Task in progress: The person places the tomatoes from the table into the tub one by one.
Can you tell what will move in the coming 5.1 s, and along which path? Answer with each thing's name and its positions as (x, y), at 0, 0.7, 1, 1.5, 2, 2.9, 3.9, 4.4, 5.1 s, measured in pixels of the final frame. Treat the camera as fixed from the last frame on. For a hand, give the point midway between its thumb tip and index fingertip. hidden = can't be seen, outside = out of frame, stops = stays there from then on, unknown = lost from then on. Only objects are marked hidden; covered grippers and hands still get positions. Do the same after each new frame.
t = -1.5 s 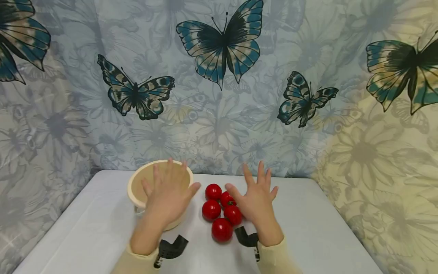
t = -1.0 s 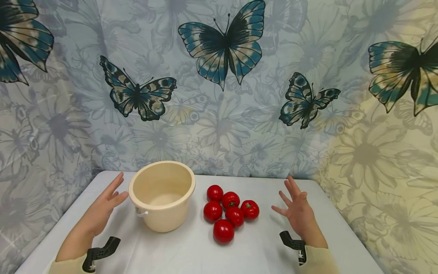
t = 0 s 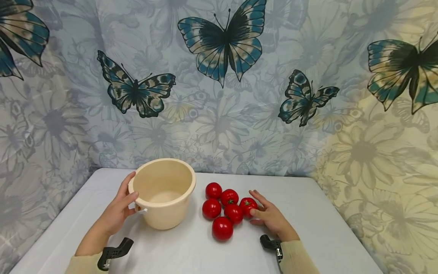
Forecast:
red tomato: (248, 207) (254, 202) (260, 200) (254, 181) (207, 161) (181, 175) (171, 198) stops
right hand: (255, 202) (261, 199) (269, 195) (264, 175) (213, 156) (183, 170) (198, 169) (253, 181) (254, 207)

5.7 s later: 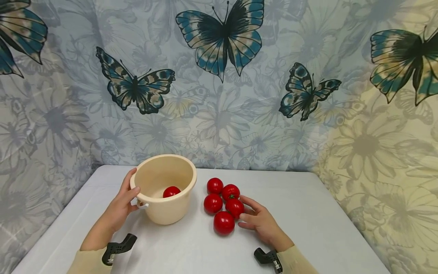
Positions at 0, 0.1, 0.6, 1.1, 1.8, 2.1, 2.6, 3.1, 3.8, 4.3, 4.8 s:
red tomato: (235, 209) (235, 209) (235, 208) (241, 205) (247, 203) (246, 203) (246, 203) (250, 200) (250, 199) (246, 188) (214, 175)
left hand: (142, 177) (142, 177) (142, 177) (142, 177) (142, 177) (143, 177) (145, 178) (149, 179) (152, 180) stops
right hand: (245, 206) (244, 206) (242, 206) (254, 200) (260, 198) (259, 198) (259, 198) (263, 195) (264, 195) (260, 182) (226, 166)

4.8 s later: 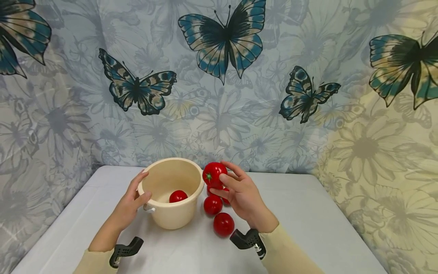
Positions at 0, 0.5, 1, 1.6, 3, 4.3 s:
red tomato: (215, 176) (192, 170) (192, 171) (185, 198) stops
right hand: (227, 167) (199, 164) (198, 164) (199, 164) (251, 199) (234, 219)

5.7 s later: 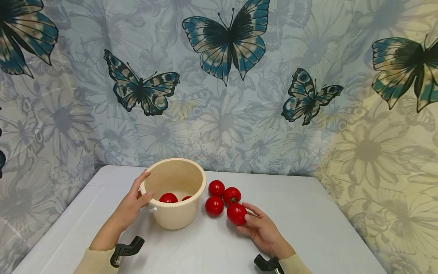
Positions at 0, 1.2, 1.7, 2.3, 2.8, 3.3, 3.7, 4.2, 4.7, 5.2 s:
red tomato: (237, 214) (215, 183) (194, 162) (179, 193) stops
right hand: (249, 210) (227, 177) (202, 158) (199, 160) (205, 162) (243, 174) (261, 189) (265, 200) (261, 200) (249, 196)

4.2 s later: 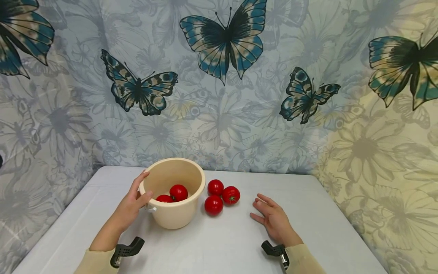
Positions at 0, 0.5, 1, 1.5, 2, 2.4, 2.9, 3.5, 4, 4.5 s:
red tomato: (231, 196) (231, 196) (231, 196) (231, 196) (231, 196) (231, 196) (234, 194) (246, 190) (242, 180) (217, 174)
right hand: (264, 198) (260, 199) (247, 195) (241, 192) (238, 191) (238, 191) (243, 189) (257, 184) (253, 173) (226, 166)

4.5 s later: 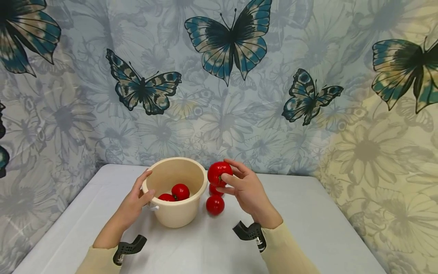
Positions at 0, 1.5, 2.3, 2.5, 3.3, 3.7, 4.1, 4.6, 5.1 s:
red tomato: (220, 174) (172, 194) stops
right hand: (229, 166) (182, 164) (223, 162) (238, 170) (254, 196) (251, 202) (249, 203) (244, 204) (234, 203)

